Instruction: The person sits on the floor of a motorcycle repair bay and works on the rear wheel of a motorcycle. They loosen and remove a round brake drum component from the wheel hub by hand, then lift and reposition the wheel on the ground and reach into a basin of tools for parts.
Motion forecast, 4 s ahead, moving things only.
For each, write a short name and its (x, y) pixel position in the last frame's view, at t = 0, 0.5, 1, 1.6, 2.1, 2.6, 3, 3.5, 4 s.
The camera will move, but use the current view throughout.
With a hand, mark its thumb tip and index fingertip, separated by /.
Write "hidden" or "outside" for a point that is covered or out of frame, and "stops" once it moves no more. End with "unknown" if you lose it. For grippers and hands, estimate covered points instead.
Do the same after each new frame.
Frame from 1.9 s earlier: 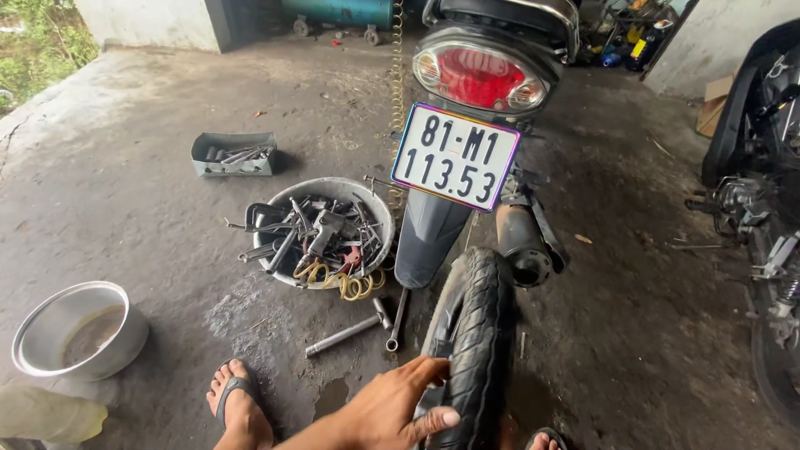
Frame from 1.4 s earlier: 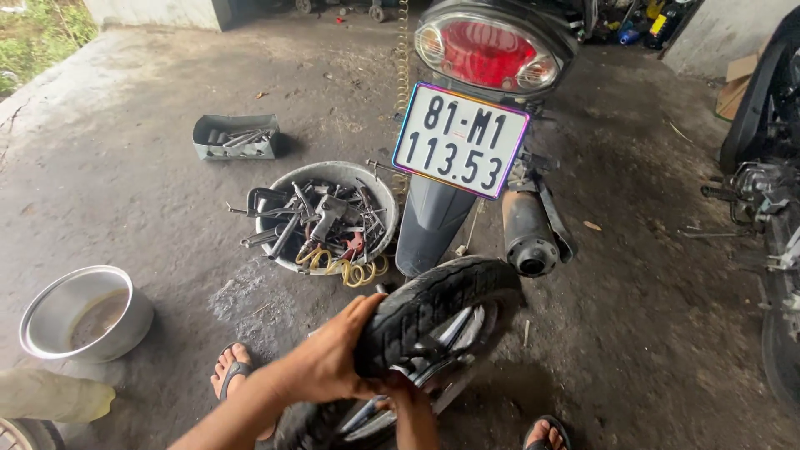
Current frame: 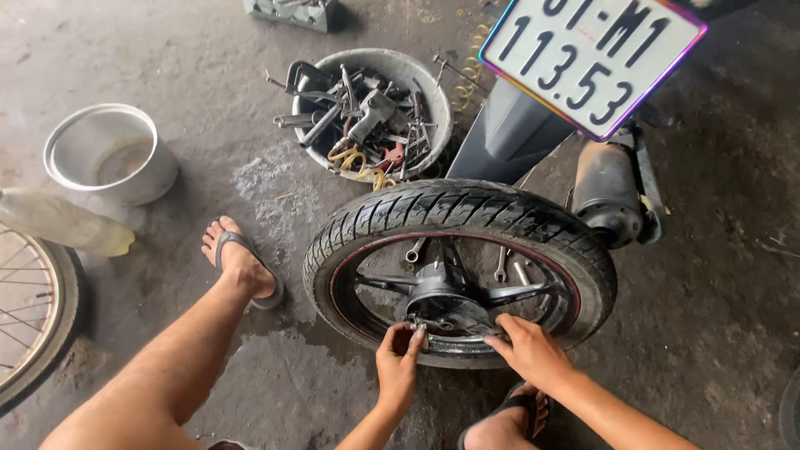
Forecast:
left hand: (419, 333)/(416, 331) (432, 350)/(424, 349) (434, 350)/(427, 348) (436, 357)/(425, 357) (438, 356)/(434, 351) (436, 355)/(433, 347) (443, 364)/(436, 362) (442, 365)/(434, 364) (445, 359)/(442, 358)

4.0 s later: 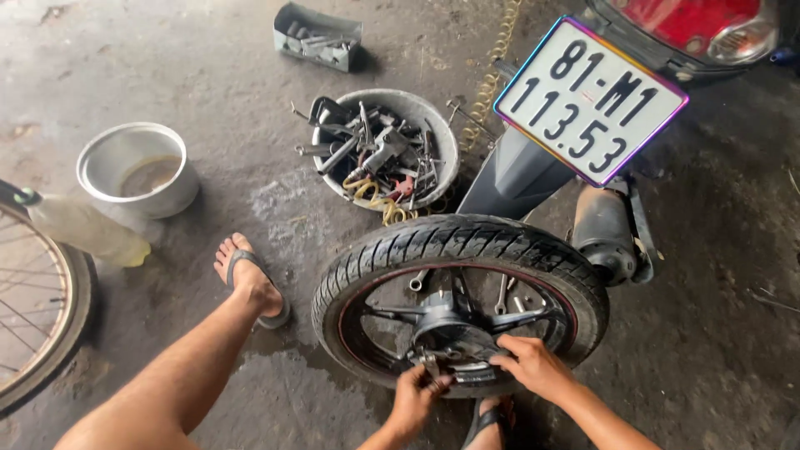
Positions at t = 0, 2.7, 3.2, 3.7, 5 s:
left hand: (446, 377)/(444, 376) (457, 315)/(424, 331) (454, 310)/(427, 333) (443, 308)/(442, 325) (434, 348)/(425, 353)

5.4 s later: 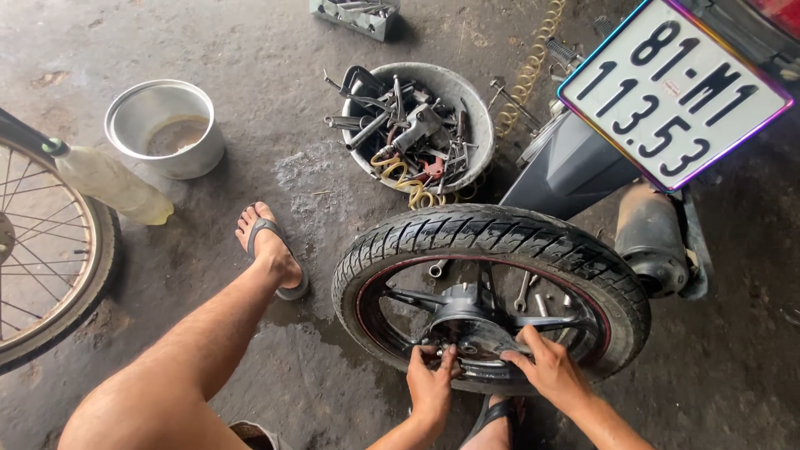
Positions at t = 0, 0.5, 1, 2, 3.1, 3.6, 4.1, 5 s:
left hand: (451, 346)/(440, 353) (452, 351)/(446, 359) (455, 355)/(447, 362) (453, 352)/(464, 368) (453, 357)/(455, 377) (450, 356)/(464, 374) (452, 352)/(456, 370) (456, 339)/(443, 334)
right hand: (505, 353)/(523, 340) (507, 355)/(525, 342) (509, 357)/(528, 345) (506, 350)/(526, 340) (506, 351)/(523, 339) (502, 350)/(520, 339) (506, 353)/(523, 345) (486, 368)/(486, 366)

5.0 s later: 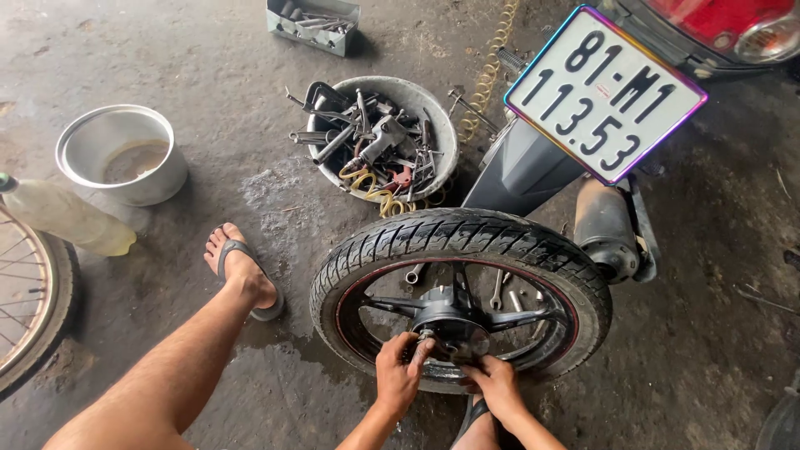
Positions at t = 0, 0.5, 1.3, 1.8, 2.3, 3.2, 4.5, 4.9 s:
left hand: (431, 343)/(418, 340) (454, 344)/(445, 330) (461, 337)/(461, 325) (469, 338)/(470, 324) (393, 330)/(392, 329) (396, 343)/(414, 349) (400, 335)/(410, 341) (402, 325)/(408, 333)
right hand: (466, 369)/(466, 367) (447, 361)/(441, 355) (480, 353)/(443, 354) (473, 354)/(437, 350) (489, 335)/(498, 335) (445, 340)/(461, 326) (467, 337)/(482, 336) (474, 334)/(488, 331)

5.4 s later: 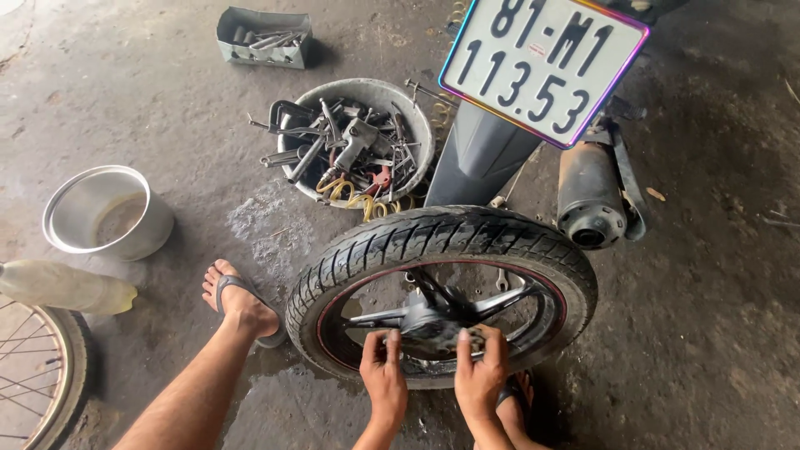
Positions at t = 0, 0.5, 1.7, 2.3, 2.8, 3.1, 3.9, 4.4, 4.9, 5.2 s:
round drum brake plate with shoes: (434, 339) (463, 366) (512, 381) (514, 383) (565, 386) (590, 388) (562, 382) (548, 381) (530, 387) (521, 393)
left hand: (395, 333)/(398, 338) (473, 388)/(447, 377) outside/(484, 441) (458, 386)/(455, 364) (475, 393)/(468, 371) (443, 383)/(422, 332) (463, 381)/(443, 324) (420, 324)/(413, 314) (413, 321)/(413, 308) (412, 323)/(415, 307)
right hand: (464, 333)/(473, 330) (477, 375)/(477, 370) (545, 318)/(532, 329) (550, 320)/(535, 331) (611, 324)/(588, 341) (633, 324)/(618, 342) (607, 319)/(586, 334) (589, 319)/(571, 334) (566, 324)/(550, 334) (552, 325)/(537, 337)

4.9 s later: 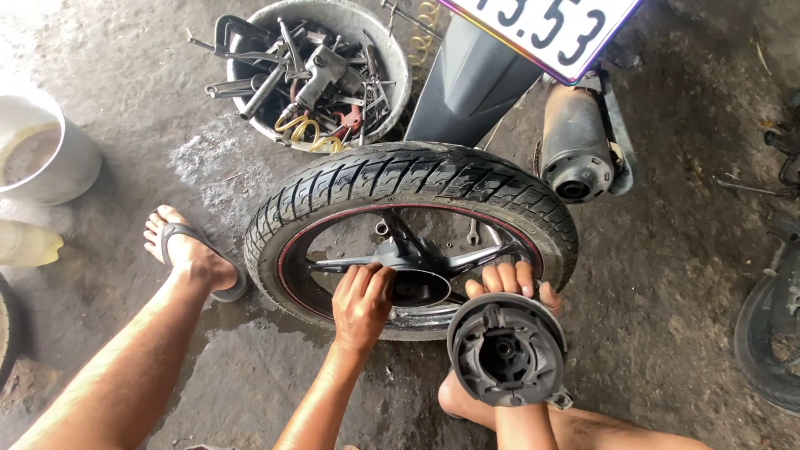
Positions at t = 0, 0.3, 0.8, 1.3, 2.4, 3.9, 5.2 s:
round drum brake plate with shoes: (506, 349) (498, 355) (503, 350) (509, 350) (506, 356) (525, 337) (527, 345)
left hand: (388, 280)/(389, 267) (386, 282)/(391, 265) (384, 285)/(392, 266) (383, 287)/(391, 265) (391, 282)/(389, 268) (458, 331)/(462, 306) (458, 331)/(461, 314)
right hand: (549, 287)/(530, 297) (535, 288)/(518, 300) (539, 282)/(524, 295) (550, 283)/(531, 295) (545, 286)/(528, 298) (604, 297)/(579, 302) (606, 305)/(577, 309)

